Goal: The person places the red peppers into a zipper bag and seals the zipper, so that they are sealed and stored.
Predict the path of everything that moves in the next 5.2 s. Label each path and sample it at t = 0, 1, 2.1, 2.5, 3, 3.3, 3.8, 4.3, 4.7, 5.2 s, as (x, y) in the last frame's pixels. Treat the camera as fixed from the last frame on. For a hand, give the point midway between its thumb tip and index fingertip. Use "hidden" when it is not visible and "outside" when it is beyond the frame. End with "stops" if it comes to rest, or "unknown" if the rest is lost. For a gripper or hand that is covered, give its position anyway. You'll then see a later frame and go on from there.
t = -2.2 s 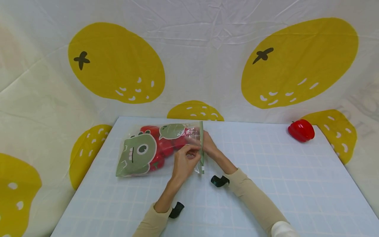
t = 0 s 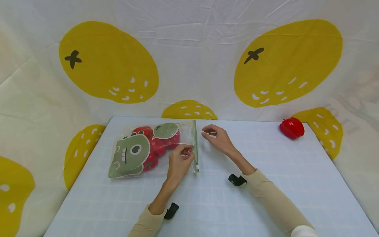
right hand: (202, 132) (230, 131) (263, 127) (276, 125) (286, 125) (289, 125) (291, 126) (293, 125) (293, 125) (296, 127)

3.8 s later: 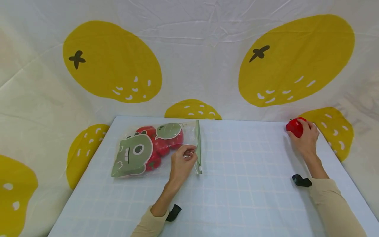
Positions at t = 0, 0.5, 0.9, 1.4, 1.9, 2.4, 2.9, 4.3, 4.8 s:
red bell pepper: (297, 128) (297, 128) (296, 128) (300, 130) (305, 132) (303, 132) (293, 132) (258, 130) (242, 131)
right hand: (298, 126) (299, 125) (300, 125) (303, 127) (310, 129) (308, 129) (299, 129) (264, 129) (248, 129)

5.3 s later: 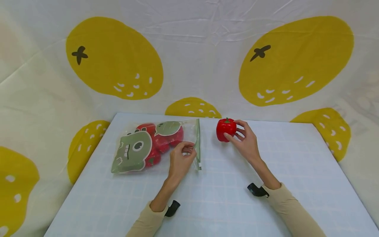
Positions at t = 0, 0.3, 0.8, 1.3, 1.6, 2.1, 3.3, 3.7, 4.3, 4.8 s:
red bell pepper: (226, 130) (216, 132) (203, 138) (196, 142) (193, 144) (187, 145) (175, 152) (170, 155) stops
right hand: (231, 128) (220, 130) (206, 135) (200, 139) (197, 141) (193, 144) (184, 147) (181, 150) (192, 149) (200, 149)

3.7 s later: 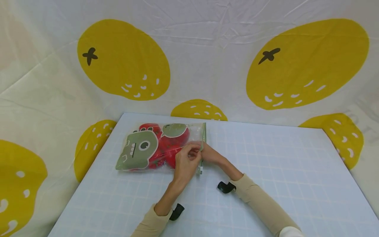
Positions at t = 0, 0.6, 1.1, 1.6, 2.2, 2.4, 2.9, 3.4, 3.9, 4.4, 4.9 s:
left hand: (200, 151) (202, 153) (202, 157) (200, 166) (197, 179) (198, 183) (200, 188) (202, 185) stops
right hand: (185, 152) (197, 151) (205, 151) (212, 153) (216, 164) (215, 168) (206, 175) (201, 181) (202, 180) (202, 177) (203, 171)

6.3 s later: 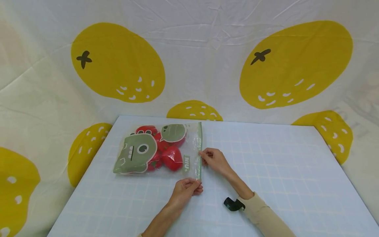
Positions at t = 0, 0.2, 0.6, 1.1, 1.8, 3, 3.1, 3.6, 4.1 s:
right hand: (200, 157) (200, 155) (200, 151) (200, 147) (199, 142) (200, 133) (199, 132) (199, 128) (199, 126)

